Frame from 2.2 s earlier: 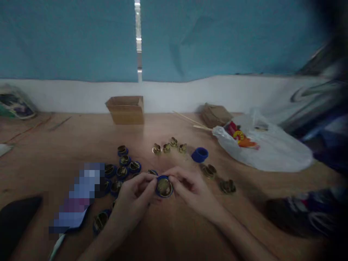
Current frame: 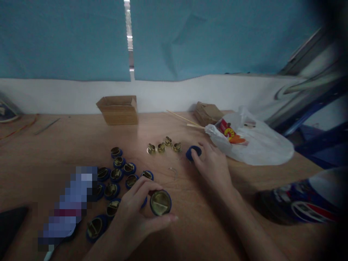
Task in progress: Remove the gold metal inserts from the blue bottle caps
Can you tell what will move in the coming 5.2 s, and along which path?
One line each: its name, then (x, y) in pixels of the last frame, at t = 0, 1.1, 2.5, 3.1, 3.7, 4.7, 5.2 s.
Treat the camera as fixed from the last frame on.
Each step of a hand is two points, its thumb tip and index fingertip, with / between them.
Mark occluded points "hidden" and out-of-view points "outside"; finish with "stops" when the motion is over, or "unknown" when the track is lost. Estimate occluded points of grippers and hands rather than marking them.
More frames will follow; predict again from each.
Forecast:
blue cap with gold insert: (160, 202) (158, 196) (157, 197) (159, 200) (160, 201) (155, 192) (156, 194)
left hand: (170, 214)/(163, 194) (168, 206)/(162, 188) (165, 208)/(163, 189) (168, 213)/(165, 189) (171, 214)/(168, 189) (166, 207)/(154, 180) (165, 204)/(159, 183)
right hand: (195, 150)/(198, 144) (172, 178)/(174, 170) (168, 172)/(171, 177) (169, 187)/(174, 191) (166, 185)/(170, 191) (160, 187)/(164, 193) (159, 189)/(168, 192)

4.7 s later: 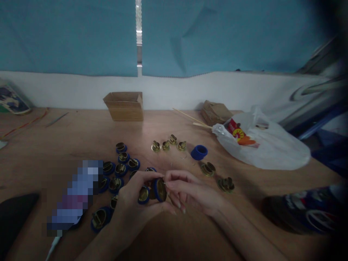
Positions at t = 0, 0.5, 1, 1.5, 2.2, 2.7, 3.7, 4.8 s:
left hand: (170, 205)/(159, 177) (170, 202)/(164, 180) (164, 200)/(162, 181) (166, 195)/(163, 181) (165, 193)/(166, 180) (168, 201)/(159, 175) (167, 198)/(164, 179) (161, 192)/(166, 193)
right hand: (165, 184)/(169, 191) (164, 186)/(173, 190) (161, 190)/(170, 193) (161, 179)/(166, 189) (162, 178)/(167, 191) (163, 179)/(167, 177) (163, 177)/(165, 185) (201, 150)/(205, 144)

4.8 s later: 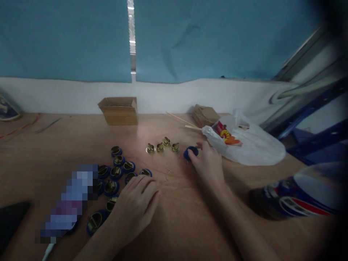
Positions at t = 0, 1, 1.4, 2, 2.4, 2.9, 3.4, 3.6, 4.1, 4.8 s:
blue plastic ring cap: (191, 152) (186, 153) (174, 156) (157, 171) (154, 167) (156, 170) (159, 170) (158, 171) (157, 171) (159, 175)
gold metal insert: (150, 149) (150, 148) (148, 151) (157, 171) (154, 167) (156, 170) (159, 171) (158, 172) (157, 172) (159, 176)
left hand: (155, 191)/(160, 191) (154, 147)/(152, 142) (152, 153)/(150, 149) (160, 180)/(157, 160) (149, 166)/(153, 156) (151, 168)/(155, 160) (155, 171)/(157, 162) (157, 174)/(158, 162) (156, 173)/(155, 162) (160, 182)/(159, 165)
right hand: (192, 150)/(195, 145) (182, 152)/(184, 145) (173, 158)/(176, 146) (159, 179)/(157, 165) (160, 176)/(161, 160) (163, 172)/(161, 159) (166, 172)/(162, 157) (165, 174)/(159, 159) (164, 174)/(159, 160) (166, 169)/(162, 162)

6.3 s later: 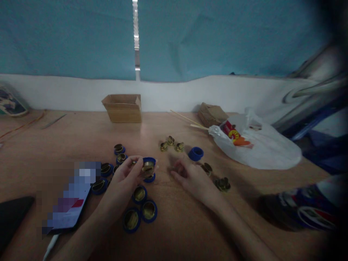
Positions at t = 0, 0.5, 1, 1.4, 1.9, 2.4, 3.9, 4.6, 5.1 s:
blue plastic ring cap: (148, 165) (152, 168) (153, 169) (153, 171) (152, 169) stops
left hand: (144, 156)/(146, 160) (155, 172)/(147, 162) (157, 175)/(148, 163) (157, 176)/(150, 164) (157, 174)/(149, 163) (156, 174)/(149, 163) (156, 174)/(149, 165) (156, 173)/(149, 165) (155, 172)/(148, 163)
right hand: (175, 171)/(175, 170) (174, 165)/(172, 163) (172, 167)/(173, 166) (172, 165)/(174, 167) (174, 158)/(174, 154) (173, 166)/(169, 163) (168, 165)/(171, 167) (169, 164)/(169, 164) (167, 172)/(164, 168)

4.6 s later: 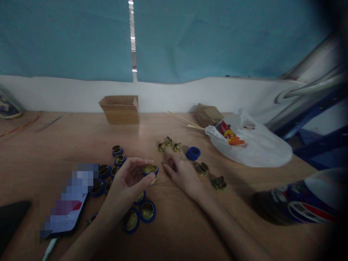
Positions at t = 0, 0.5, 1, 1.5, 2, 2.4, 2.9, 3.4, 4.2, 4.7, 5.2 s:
blue plastic ring cap: (150, 170) (149, 169) (149, 169) (149, 170) (150, 172) (150, 172) (152, 176) (153, 176) (156, 179) stops
gold metal insert: (150, 170) (149, 168) (148, 168) (148, 168) (151, 171) (151, 172) (153, 176) (155, 176) (157, 179) stops
left hand: (154, 174)/(147, 166) (153, 173)/(146, 165) (152, 173)/(145, 165) (152, 173)/(145, 165) (154, 179)/(147, 165) (151, 180)/(148, 162) (153, 184)/(151, 163) (155, 184)/(153, 163) (159, 187)/(157, 165) (158, 188)/(157, 167) (156, 185)/(159, 170)
right hand: (166, 164)/(167, 165) (165, 172)/(162, 168) (163, 174)/(159, 170) (164, 174)/(159, 173) (165, 165)/(166, 157) (168, 170)/(168, 169) (167, 173)/(165, 174) (167, 168)/(169, 171) (159, 171)/(163, 179) (159, 177)/(163, 182) (160, 184)/(164, 187)

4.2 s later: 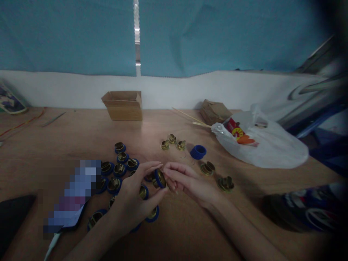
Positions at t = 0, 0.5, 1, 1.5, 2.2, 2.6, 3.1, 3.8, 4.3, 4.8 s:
blue plastic ring cap: (159, 178) (159, 179) (158, 179) (162, 176) (160, 177) (163, 180) (155, 179) (163, 197) (157, 192) (152, 187)
left hand: (162, 186)/(160, 164) (162, 187)/(161, 166) (159, 185)/(163, 169) (156, 186)/(162, 174) (159, 186)/(158, 167) (160, 190)/(161, 170) (151, 185)/(163, 168) (164, 199)/(172, 195) (154, 191)/(162, 194) (154, 184)/(158, 185)
right hand: (163, 170)/(166, 178) (163, 177)/(167, 181) (164, 184)/(168, 187) (163, 185)/(164, 184) (161, 186)/(163, 174) (164, 178)/(166, 172) (183, 155)/(186, 149) (181, 164)/(179, 167) (200, 152)/(201, 144) (202, 147)/(204, 140)

